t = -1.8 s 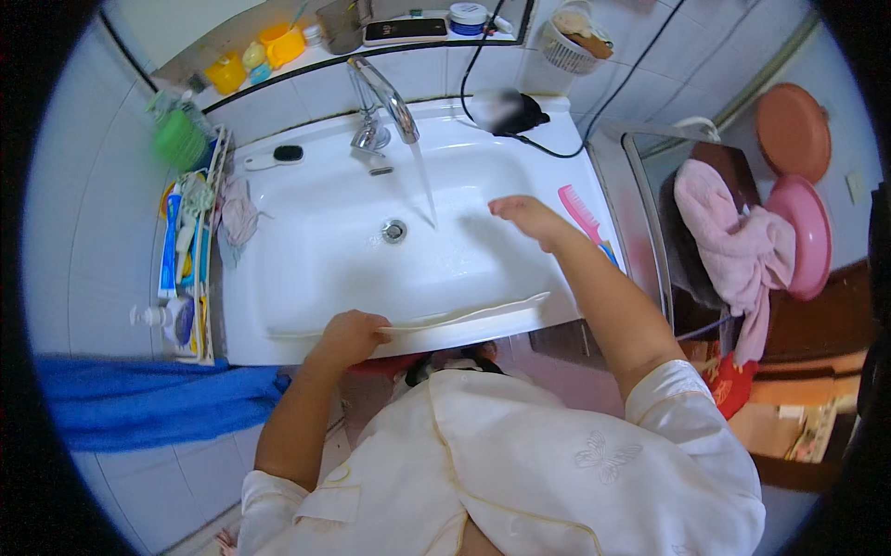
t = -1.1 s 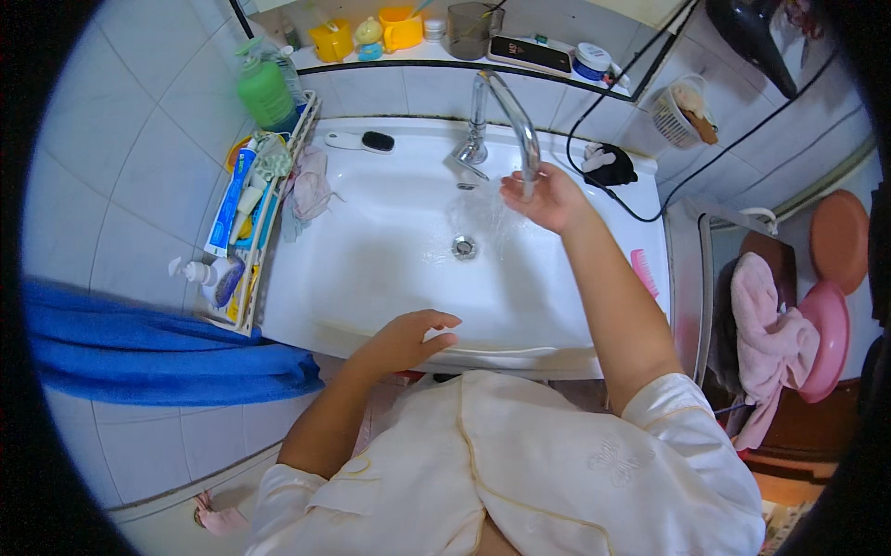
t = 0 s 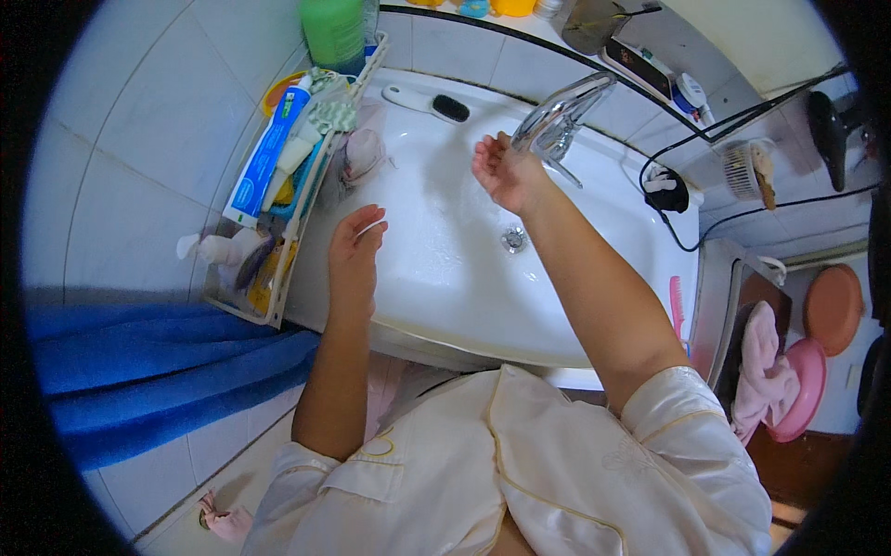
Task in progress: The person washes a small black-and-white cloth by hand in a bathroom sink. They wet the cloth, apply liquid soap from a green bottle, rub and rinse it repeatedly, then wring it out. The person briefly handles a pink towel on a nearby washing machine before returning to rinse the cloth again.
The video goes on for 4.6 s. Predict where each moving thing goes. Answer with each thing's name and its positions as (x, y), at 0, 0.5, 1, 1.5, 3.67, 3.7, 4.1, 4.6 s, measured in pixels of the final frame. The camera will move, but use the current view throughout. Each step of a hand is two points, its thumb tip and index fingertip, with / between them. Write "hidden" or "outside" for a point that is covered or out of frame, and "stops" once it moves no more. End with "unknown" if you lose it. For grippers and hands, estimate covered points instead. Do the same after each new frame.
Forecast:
black-and-white cloth: (665, 189) (665, 189) (665, 189) (665, 189) (571, 228) (565, 227) (566, 242) (561, 241)
chrome swivel faucet: (560, 111) (555, 112) (566, 112) (596, 130) (620, 134) stops
left hand: (378, 227)/(375, 210) (372, 238)/(368, 219) (428, 229)/(426, 209) (512, 197)/(518, 192) (554, 209)/(565, 214) (551, 208)/(564, 212) (551, 207)/(556, 205) (555, 220)/(567, 227)
right hand: (505, 134)/(481, 139) (501, 161)/(482, 162) (571, 166)/(554, 172) (587, 164)/(554, 169) (567, 212)/(561, 223) (556, 214)/(552, 226) (585, 218)/(565, 215) (560, 223)/(545, 222)

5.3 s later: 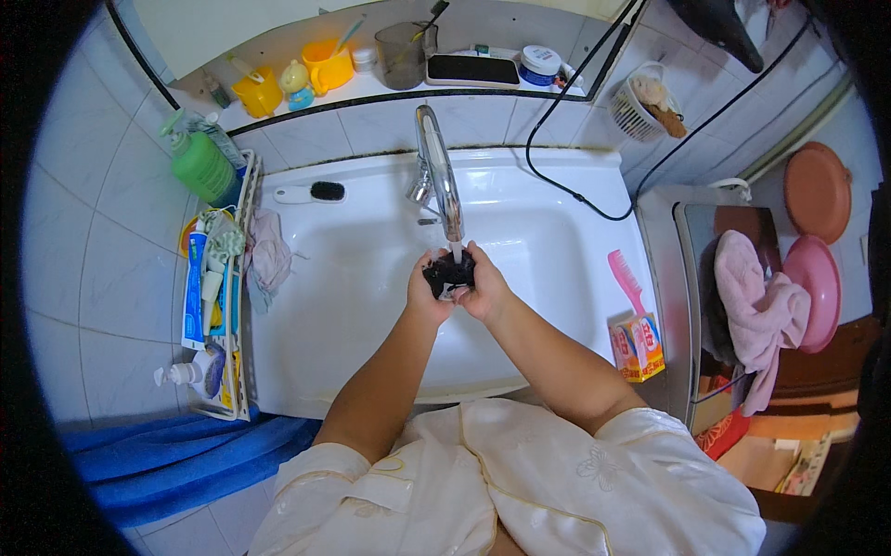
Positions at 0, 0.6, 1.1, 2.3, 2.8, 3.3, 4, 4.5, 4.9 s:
black-and-white cloth: (448, 275) (445, 280) hidden (449, 268) (444, 270) (449, 268) (465, 273) (467, 263) (473, 290)
green pump soap bottle: (203, 165) (203, 165) (203, 165) (192, 147) (186, 148) (368, 286) (393, 282) stops
left hand: (434, 253)/(446, 248) (444, 250)/(457, 246) (456, 238)/(472, 246) (197, 128)/(175, 138) (144, 107)/(132, 103) (329, 245)/(325, 235) (439, 271)/(445, 269) (452, 253)/(468, 258) (448, 250)/(453, 238)
right hand: (474, 242)/(454, 246) (451, 254)/(446, 262) (468, 241)/(448, 253) (468, 233)/(448, 249) (446, 239)/(441, 246) (464, 241)/(448, 241) (482, 250)/(469, 248) (457, 250)/(461, 266) (486, 271)/(473, 270)

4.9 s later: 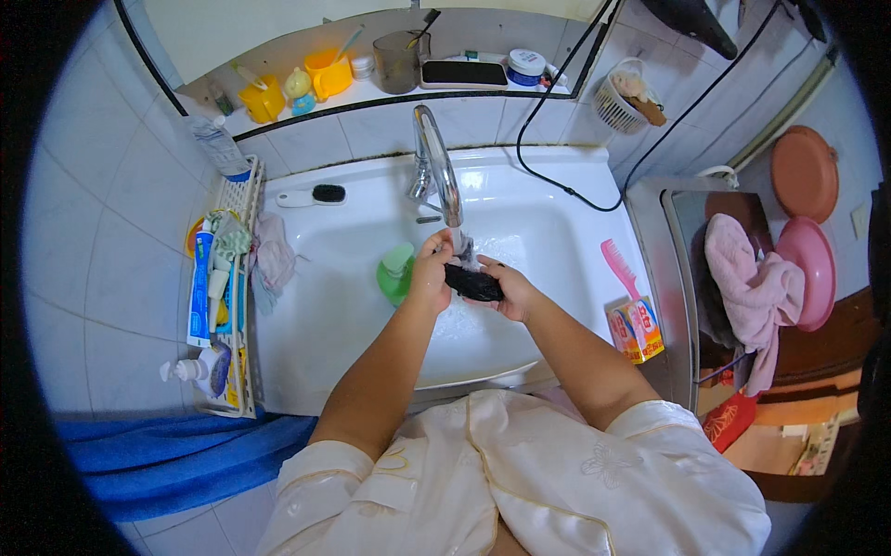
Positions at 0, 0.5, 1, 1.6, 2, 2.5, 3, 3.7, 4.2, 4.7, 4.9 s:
black-and-white cloth: (472, 279) (475, 263) (490, 254) (454, 274) (469, 270) (468, 264) (456, 285) (473, 273) (461, 282) (475, 281) (472, 293)
left hand: (447, 244)/(451, 233) (426, 261)/(428, 250) (426, 260)/(431, 248) (435, 244)/(446, 238) (455, 248)/(449, 253) (450, 247)/(451, 252) (464, 245)/(470, 244) (449, 240)/(450, 246) (435, 236)/(450, 248) (462, 245)/(475, 255) (462, 246)/(471, 259)
right hand: (484, 263)/(471, 264) (521, 220)/(511, 224) (544, 216)/(539, 204) (472, 262)/(469, 238) (483, 227)/(483, 235) (512, 217)/(511, 217) (462, 262)/(464, 259) (483, 251)/(489, 254) (453, 234)/(461, 251) (470, 226)/(469, 242) (461, 229)/(461, 245)

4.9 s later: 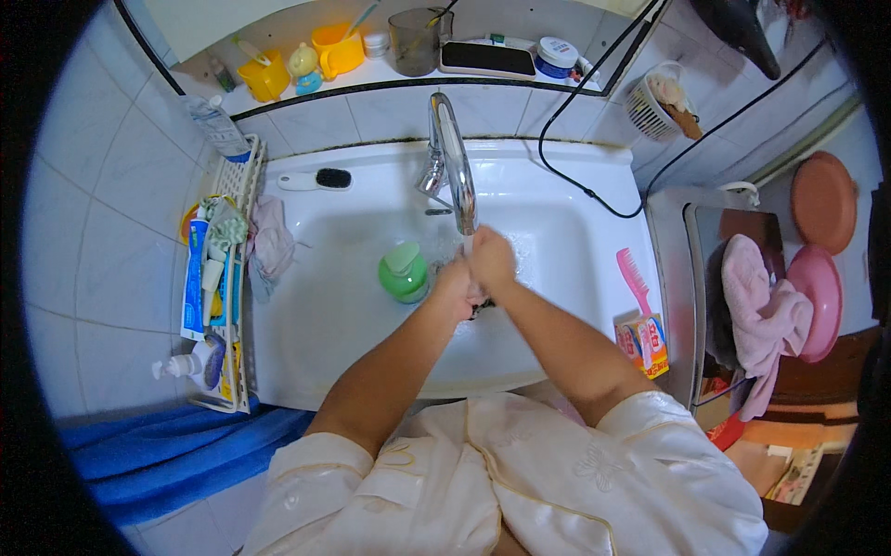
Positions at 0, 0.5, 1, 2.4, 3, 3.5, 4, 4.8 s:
black-and-white cloth: (479, 295) (465, 281) (455, 287) (468, 302) (472, 274) (455, 284) (439, 256) (431, 256)
left hand: (473, 245)/(481, 259) (464, 248)/(475, 256) (451, 256)/(453, 259) (462, 239)/(477, 248) (443, 228)/(443, 231) (449, 245)/(455, 241) (451, 293)/(455, 288) (403, 236)/(403, 239)
right hand: (473, 226)/(472, 242) (497, 227)/(489, 238) (478, 255)/(472, 262) (465, 232)/(464, 245) (493, 226)/(479, 243) (472, 252)/(469, 248) (445, 240)/(433, 242) (449, 229)/(434, 227)

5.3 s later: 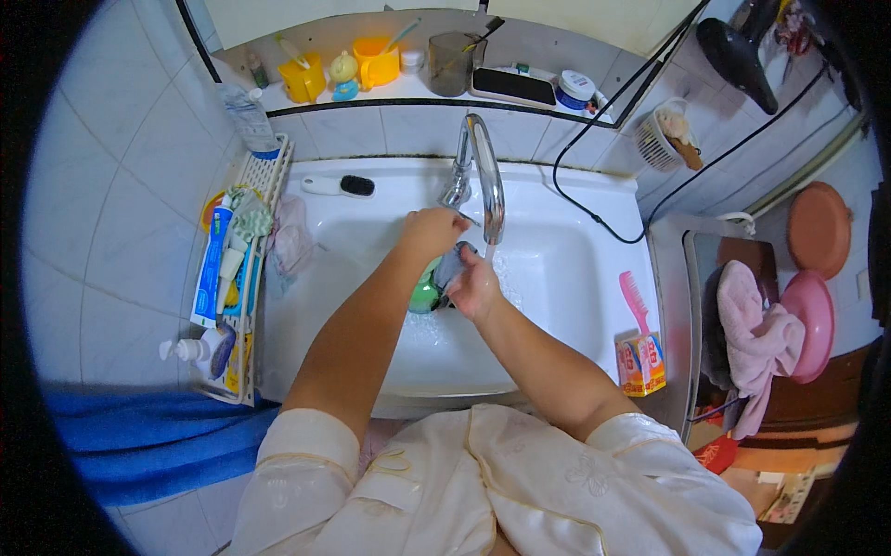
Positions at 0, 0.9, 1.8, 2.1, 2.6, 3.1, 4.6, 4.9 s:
black-and-white cloth: (451, 268) (448, 262) (476, 268) (506, 278) (494, 298) (483, 328) (466, 341) (466, 341)
left hand: (461, 226)/(452, 231) (425, 240)/(422, 248) (445, 237)/(439, 227) (466, 274)/(476, 288) (476, 259)/(488, 276) (482, 318)/(483, 336) (457, 394)/(451, 383) (463, 378)/(461, 371)
right hand: (463, 245)/(450, 241) (467, 246)/(447, 238) (505, 248)/(482, 238) (540, 259)/(520, 250) (493, 301)/(472, 292) (487, 345)/(483, 335) (500, 390)/(508, 382) (494, 375)/(496, 366)

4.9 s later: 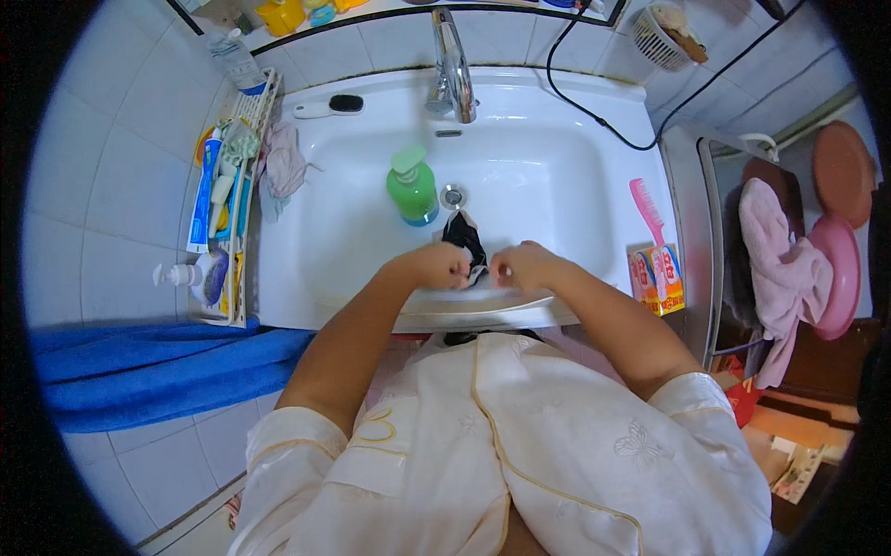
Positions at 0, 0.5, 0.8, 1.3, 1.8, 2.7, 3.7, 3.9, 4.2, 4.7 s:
black-and-white cloth: (464, 245) (475, 227) (474, 210) (500, 249) (493, 234) (497, 248) (497, 235) (482, 251) (490, 240) (503, 216)
left hand: (461, 289)/(459, 281) (464, 196)/(460, 208) (438, 158)/(443, 173) (500, 170)/(514, 187) (483, 167)/(502, 179) (494, 168)/(511, 187) (492, 172)/(507, 185) (474, 162)/(493, 173) (486, 166)/(505, 179) (492, 166)/(508, 188)
right hand: (495, 286)/(498, 277) (514, 202)/(516, 214) (510, 224)/(513, 218) (506, 168)/(499, 185) (495, 163)/(486, 188) (512, 152)/(504, 180) (504, 154)/(500, 181) (480, 168)/(481, 197) (504, 158)/(498, 184) (534, 143)/(522, 170)

